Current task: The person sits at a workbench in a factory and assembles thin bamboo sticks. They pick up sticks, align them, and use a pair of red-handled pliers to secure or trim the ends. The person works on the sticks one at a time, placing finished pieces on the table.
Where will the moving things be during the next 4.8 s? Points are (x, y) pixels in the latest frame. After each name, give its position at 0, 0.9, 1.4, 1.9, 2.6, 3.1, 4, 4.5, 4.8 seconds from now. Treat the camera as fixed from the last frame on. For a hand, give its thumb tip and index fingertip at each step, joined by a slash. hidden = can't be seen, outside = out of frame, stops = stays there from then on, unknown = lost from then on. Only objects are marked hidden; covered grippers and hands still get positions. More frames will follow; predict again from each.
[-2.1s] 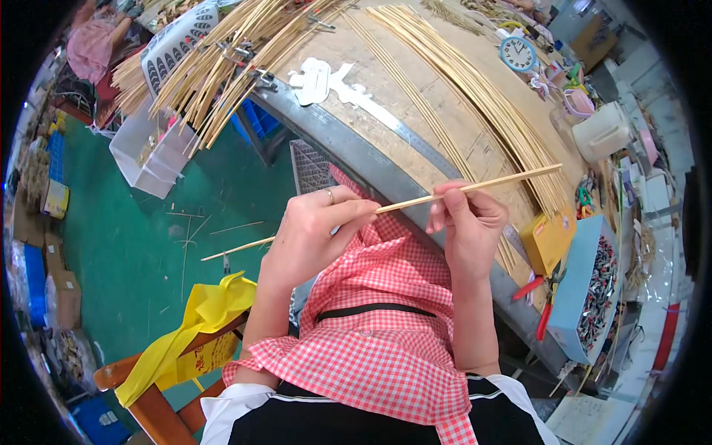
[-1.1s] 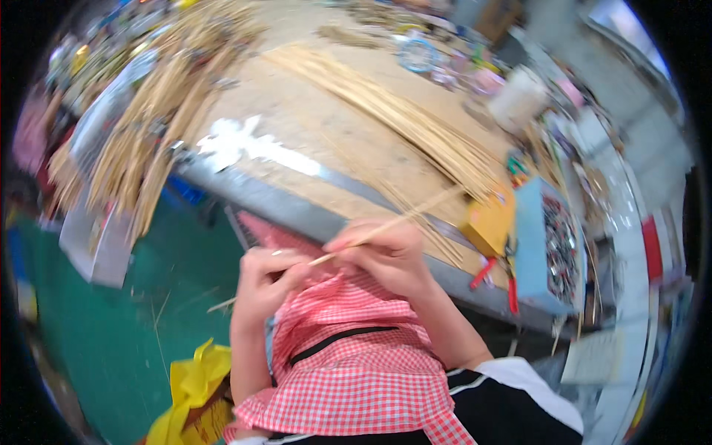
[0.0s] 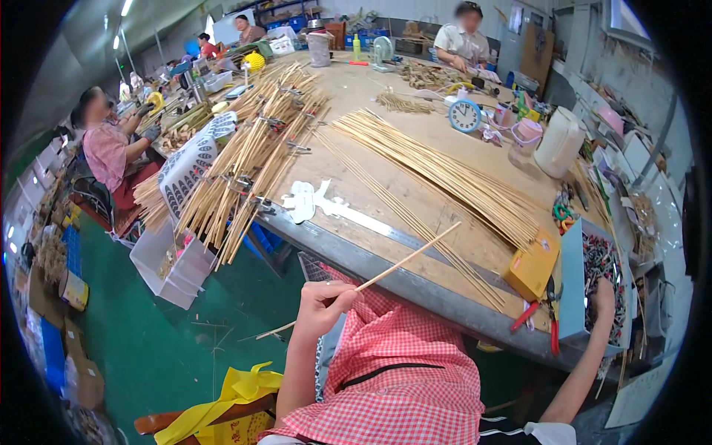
thin bamboo stick bundle: (362, 287) (363, 288) (364, 286) (380, 292) (386, 295) (410, 307) (426, 274) (437, 294) (254, 183)
small metal clip: hidden hidden hidden hidden hidden (355, 336) (319, 277) (344, 307) hidden
small metal clip with red tips: hidden hidden (610, 269) (473, 283) (398, 295) (444, 302) (483, 289) (502, 300) hidden
left hand: (355, 294)/(357, 294) (357, 292)/(359, 294) (358, 291)/(359, 290) (377, 295)/(378, 293) (384, 297)/(387, 296) (359, 289)/(367, 279) (290, 274)/(283, 257) (312, 291)/(311, 284) (227, 253)/(228, 250)
right hand: (596, 292)/(601, 284) (601, 289)/(606, 282) (614, 275)/(617, 267) (479, 293)/(473, 280) (404, 303)/(397, 293) (465, 271)/(457, 277) (601, 270)/(591, 270) (606, 273)/(596, 270) (583, 266)/(576, 262)

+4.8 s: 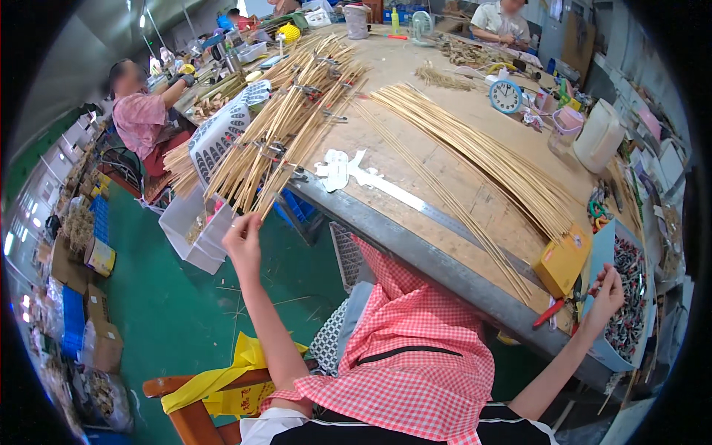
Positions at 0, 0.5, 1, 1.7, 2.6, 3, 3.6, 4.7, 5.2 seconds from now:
thin bamboo stick bundle: hidden hidden hidden hidden hidden hidden hidden (476, 110) (306, 226)
left hand: (256, 220)/(256, 217) (223, 160)/(214, 145) unknown
right hand: (612, 270)/(605, 264) (598, 267)/(593, 262) (587, 249)/(582, 243) (541, 248)/(535, 244) (500, 250)/(500, 247) (505, 250)/(504, 246) (506, 238)/(511, 236) (541, 196)/(542, 195) (437, 298)/(432, 294)

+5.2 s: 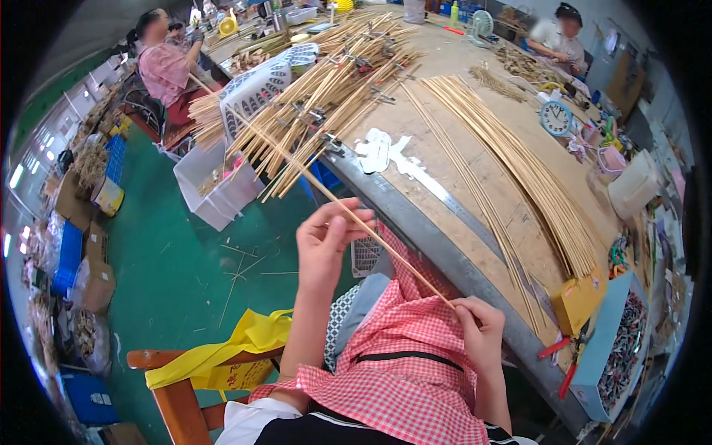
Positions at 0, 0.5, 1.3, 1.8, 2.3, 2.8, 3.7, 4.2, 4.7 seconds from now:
thin bamboo stick bundle: (339, 206) (320, 207) (322, 208) (329, 228) (334, 227) (343, 220) (337, 209) (333, 194) (448, 236)
single thin bamboo stick: hidden (341, 170) (430, 182) (476, 190) hidden hidden hidden hidden hidden
left hand: (345, 216)/(356, 201) (325, 210)/(333, 205) (327, 214)/(336, 208) (317, 216)/(324, 212) (325, 218)/(332, 215) (349, 223)/(355, 220) (354, 225)/(360, 224) (373, 235)/(376, 236) (421, 242)/(426, 225)
right hand: (458, 309)/(454, 305) (456, 308)/(451, 304) (453, 316)/(450, 306) (522, 281)/(524, 277) (534, 280)/(536, 280) (491, 298)/(495, 297) (447, 316)/(450, 312) (427, 307)/(432, 299) (454, 276)/(454, 273)

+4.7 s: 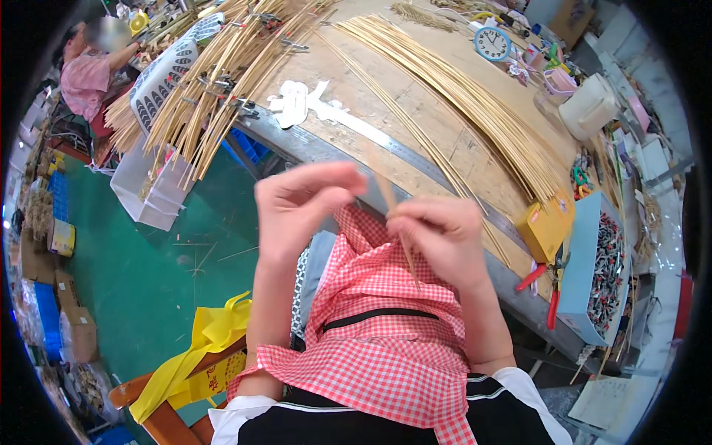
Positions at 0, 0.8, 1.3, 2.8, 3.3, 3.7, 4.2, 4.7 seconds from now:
thin bamboo stick bundle: (380, 178) (498, 135) (491, 149) (409, 56) (452, 84) (494, 132) (497, 148) (503, 152)
left hand: (349, 192)/(351, 171) (427, 194)/(430, 183) (398, 197)/(399, 185) (320, 184)/(327, 186) (342, 193)/(347, 193) (368, 212)/(372, 211) (374, 217)/(377, 213) (376, 224)/(385, 227)
right hand: (398, 223)/(396, 219) (441, 178)/(447, 177) (425, 172)/(427, 183) (613, 245)/(614, 246) (565, 220)/(567, 201) (421, 213)/(415, 195) (416, 213)/(410, 196) (414, 222)/(409, 203)

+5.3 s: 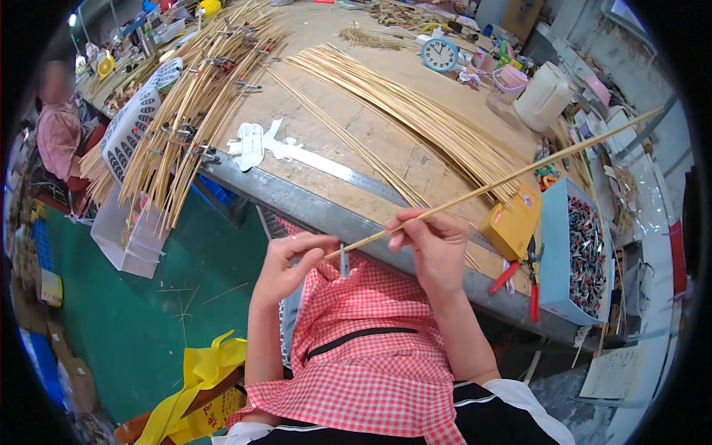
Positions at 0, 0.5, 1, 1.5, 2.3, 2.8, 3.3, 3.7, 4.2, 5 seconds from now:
thin bamboo stick bundle: (484, 189) (426, 204) (425, 244) (431, 253) (407, 170) (397, 161) (361, 179) (349, 178) (359, 199) (355, 221)
small metal clip: (344, 260) (316, 273) (288, 285) (258, 298) hidden hidden hidden hidden hidden hidden
small metal clip: hidden hidden hidden hidden hidden hidden hidden (399, 232) (339, 239) (348, 238)
left hand: (323, 249)/(333, 241) (335, 276)/(334, 263) (343, 279)/(343, 268) (346, 280)/(352, 266) (311, 261)/(312, 264) (306, 255)/(306, 260) (294, 247)/(297, 246) (294, 240)/(300, 241) (316, 242)/(318, 236) (331, 245)/(332, 236)
right hand: (406, 223)/(397, 214) (318, 293)/(313, 280) (411, 248)/(407, 240) (385, 266)/(381, 261) (584, 232)/(586, 229) (591, 245)/(593, 247) (391, 235)/(388, 226) (402, 237)/(402, 223) (348, 251)/(341, 237) (355, 246)/(350, 235)

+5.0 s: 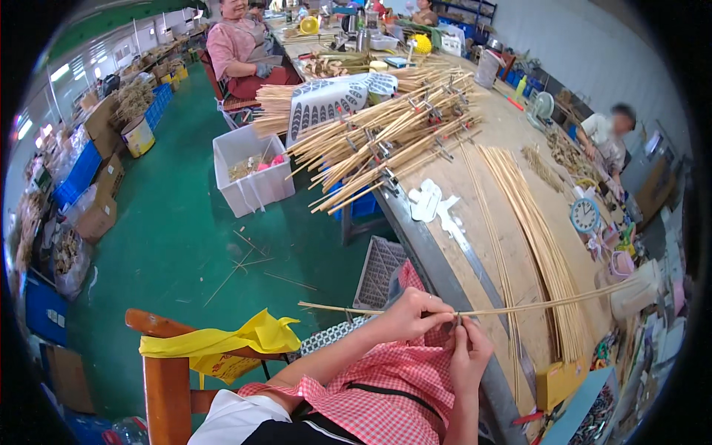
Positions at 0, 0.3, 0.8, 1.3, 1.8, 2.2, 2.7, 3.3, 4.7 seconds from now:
thin bamboo stick bundle: (473, 314) (489, 334) (491, 340) (493, 339) (477, 342) (474, 344) (465, 343) (470, 353) (481, 352)
small metal clip: (457, 322) (457, 343) (458, 345) (458, 344) (466, 351) (460, 352) (474, 350) (518, 364) (523, 369)
left hand: (447, 319)/(451, 314) (449, 334)/(451, 335) (299, 219)/(300, 185) (450, 338)/(459, 323) (455, 350)/(458, 343) (447, 352)/(456, 346) (455, 348)/(460, 342) (448, 357)/(451, 350) (441, 350)/(445, 344)
right hand: (458, 331)/(459, 320) (473, 336)/(473, 329) (479, 337)/(472, 337) (478, 336)/(472, 334) (486, 339)/(477, 340) (480, 342)/(472, 342) (501, 338)/(491, 339) (547, 357)/(537, 356) (544, 360)/(532, 358)

